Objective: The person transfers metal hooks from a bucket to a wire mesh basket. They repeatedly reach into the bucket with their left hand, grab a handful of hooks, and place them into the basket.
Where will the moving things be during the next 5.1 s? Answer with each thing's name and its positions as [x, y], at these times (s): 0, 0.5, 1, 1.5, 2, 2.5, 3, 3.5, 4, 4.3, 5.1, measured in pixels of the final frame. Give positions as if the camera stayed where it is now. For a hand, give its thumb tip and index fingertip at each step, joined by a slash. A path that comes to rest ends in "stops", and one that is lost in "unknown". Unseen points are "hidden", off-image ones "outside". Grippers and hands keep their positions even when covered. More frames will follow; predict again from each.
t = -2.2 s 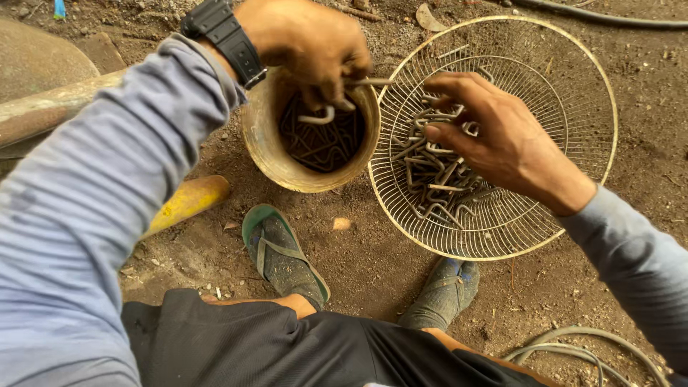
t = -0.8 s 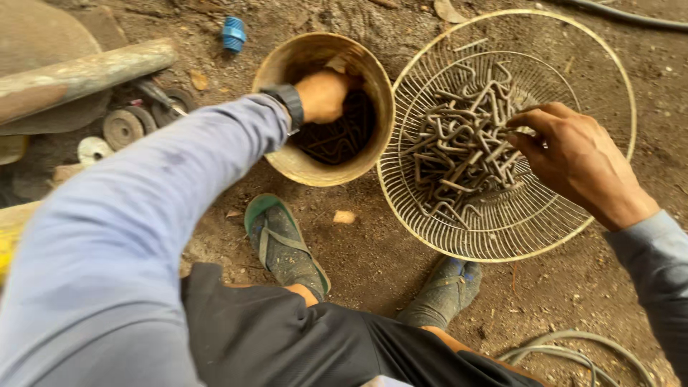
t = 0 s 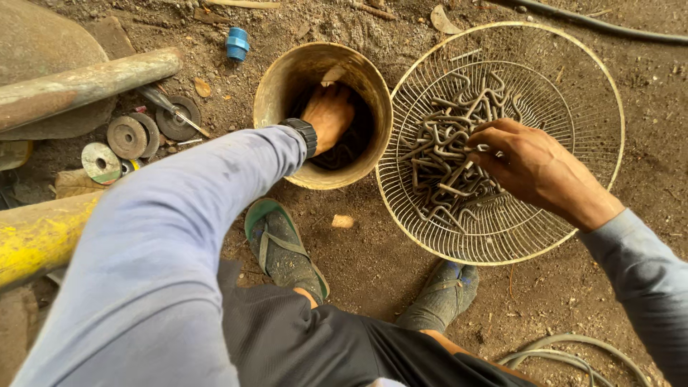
handful of bent metal hooks: hidden [360, 109] [494, 143] hidden hidden hidden hidden hidden hidden hidden hidden
handful of bent metal hooks: hidden hidden hidden hidden [385, 100] [483, 108] hidden hidden hidden hidden hidden
handful of bent metal hooks: hidden hidden hidden hidden hidden hidden hidden hidden [397, 104] [480, 111] hidden
left hand: [340, 119]/[338, 119] [388, 108]/[403, 91] [352, 115]/[352, 108] [328, 137]/[331, 139] [382, 109]/[401, 95] [425, 92]/[431, 92] [317, 127]/[329, 125] [305, 125]/[306, 126] [398, 108]/[418, 79] [477, 121]/[478, 107] [306, 142]/[303, 142]
right hand: [475, 162]/[473, 149] [445, 146]/[443, 101] [511, 151]/[510, 141] [478, 158]/[481, 135] [447, 147]/[455, 91] [512, 123]/[505, 135] [477, 158]/[477, 135] [477, 163]/[476, 142] [463, 144]/[459, 102] [505, 118]/[488, 115] [471, 152]/[471, 137]

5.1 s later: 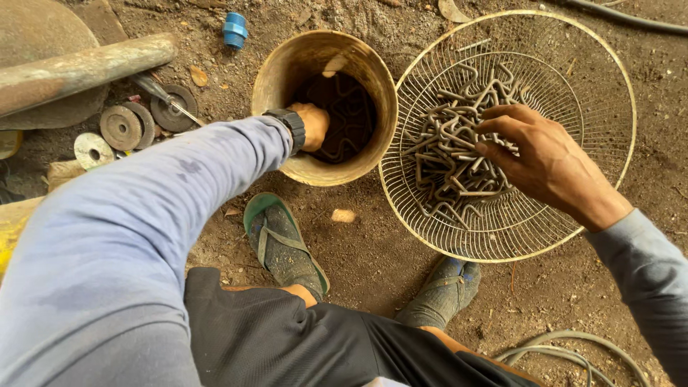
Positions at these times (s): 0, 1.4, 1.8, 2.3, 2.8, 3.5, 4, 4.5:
left hand: [308, 134]/[305, 134] [321, 107]/[328, 96] [345, 89]/[352, 85] [340, 94]/[339, 89] [506, 74]/[522, 45] [350, 101]/[373, 91] [326, 86]/[323, 80] [412, 64]/[401, 64]
right hand: [480, 150]/[480, 134] [499, 169]/[508, 137] [483, 157]/[485, 129] [482, 163]/[483, 134] [484, 121]/[515, 60] [502, 150]/[507, 120] [508, 140]/[514, 118] [488, 136]/[495, 93]

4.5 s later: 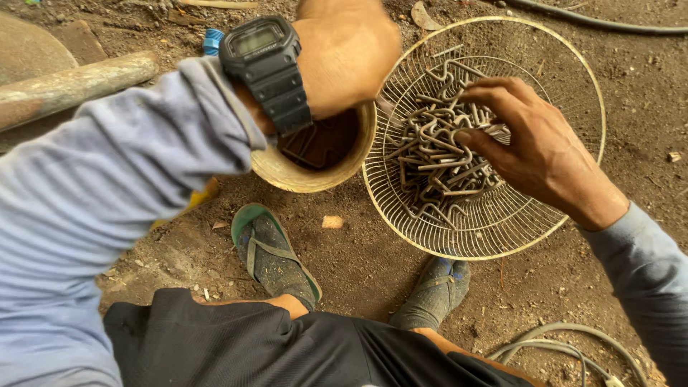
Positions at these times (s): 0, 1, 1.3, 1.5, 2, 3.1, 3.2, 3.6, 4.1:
handful of bent metal hooks: hidden hidden hidden [320, 118] [475, 107] hidden hidden hidden hidden
handful of bent metal hooks: hidden hidden hidden hidden hidden [349, 80] [450, 97] [509, 101] hidden
left hand: [383, 71]/[372, 71] [310, 131]/[316, 118] [311, 111]/[308, 119] [307, 90]/[315, 109] [404, 96]/[405, 90] [373, 83]/[373, 83] [446, 88]/[451, 81] [348, 91]/[333, 92] [320, 132]/[322, 128]
right hand: [459, 136]/[463, 96] [480, 146]/[483, 119] [470, 150]/[473, 124] [456, 147]/[458, 119] [481, 126]/[469, 139] [460, 147]/[457, 102] [466, 136]/[467, 106] [518, 127]/[512, 138] [486, 158]/[488, 119]

